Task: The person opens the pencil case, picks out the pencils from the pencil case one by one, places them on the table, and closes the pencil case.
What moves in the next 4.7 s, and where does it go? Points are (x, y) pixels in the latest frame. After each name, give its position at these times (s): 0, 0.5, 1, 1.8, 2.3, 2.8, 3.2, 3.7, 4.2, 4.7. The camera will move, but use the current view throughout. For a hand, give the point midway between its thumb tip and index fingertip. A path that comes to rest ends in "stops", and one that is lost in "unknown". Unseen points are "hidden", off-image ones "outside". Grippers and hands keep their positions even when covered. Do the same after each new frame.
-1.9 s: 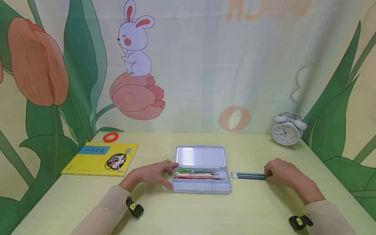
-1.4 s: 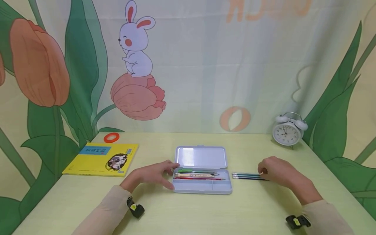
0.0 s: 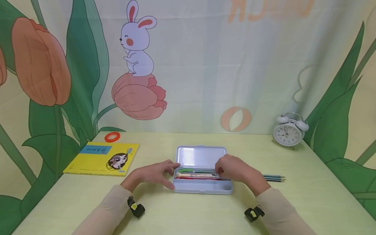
red pencil: (201, 178) (201, 178) (201, 178) (201, 178) (201, 177) (200, 178) (201, 178) (200, 178) (203, 175) (217, 176)
right hand: (216, 171) (215, 173) (214, 174) (208, 173) (207, 173) (208, 174) (207, 175) (205, 174) (211, 172) (222, 171)

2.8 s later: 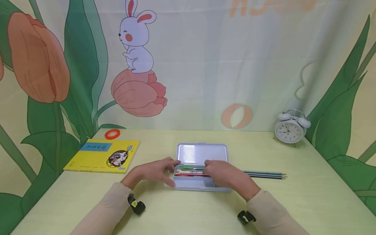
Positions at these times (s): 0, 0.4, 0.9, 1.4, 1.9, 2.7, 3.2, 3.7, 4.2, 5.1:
red pencil: (201, 175) (201, 175) (201, 175) (203, 172) (217, 173) (248, 173) (262, 177) (265, 185) (263, 182) (262, 179)
right hand: (208, 172) (207, 172) (205, 171) (211, 169) (223, 169) (250, 171) (262, 174) (264, 181) (265, 177) (266, 174)

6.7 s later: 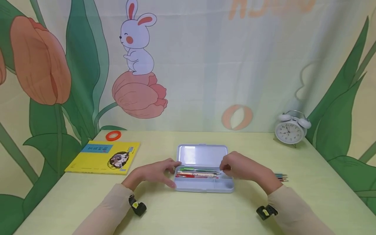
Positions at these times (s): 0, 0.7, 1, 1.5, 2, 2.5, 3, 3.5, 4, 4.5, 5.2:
black pencil: hidden hidden hidden (201, 172) (202, 171) (203, 171) (206, 170) (216, 171) (230, 174) (248, 181) (263, 187)
right hand: (220, 168) (211, 169) (210, 169) (207, 169) (207, 167) (203, 166) (209, 165) (218, 165) (232, 169) (245, 176) (259, 183)

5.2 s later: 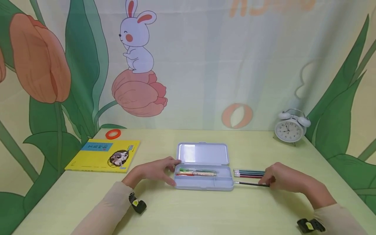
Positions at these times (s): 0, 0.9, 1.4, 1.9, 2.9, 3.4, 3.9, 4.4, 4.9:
right hand: (259, 181) (264, 184) (264, 182) (264, 179) (261, 177) (261, 176) (256, 175) (235, 170) (228, 170)

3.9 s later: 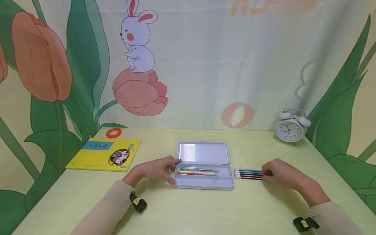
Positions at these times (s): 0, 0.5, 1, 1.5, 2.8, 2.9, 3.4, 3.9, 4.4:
left hand: (180, 167) (180, 167) (180, 167) (180, 167) (180, 167) (179, 165) (178, 157) (177, 158) (180, 168)
right hand: (256, 175) (236, 170) (228, 170) (227, 170) (225, 160) (226, 159) (227, 158) (226, 165) (226, 173)

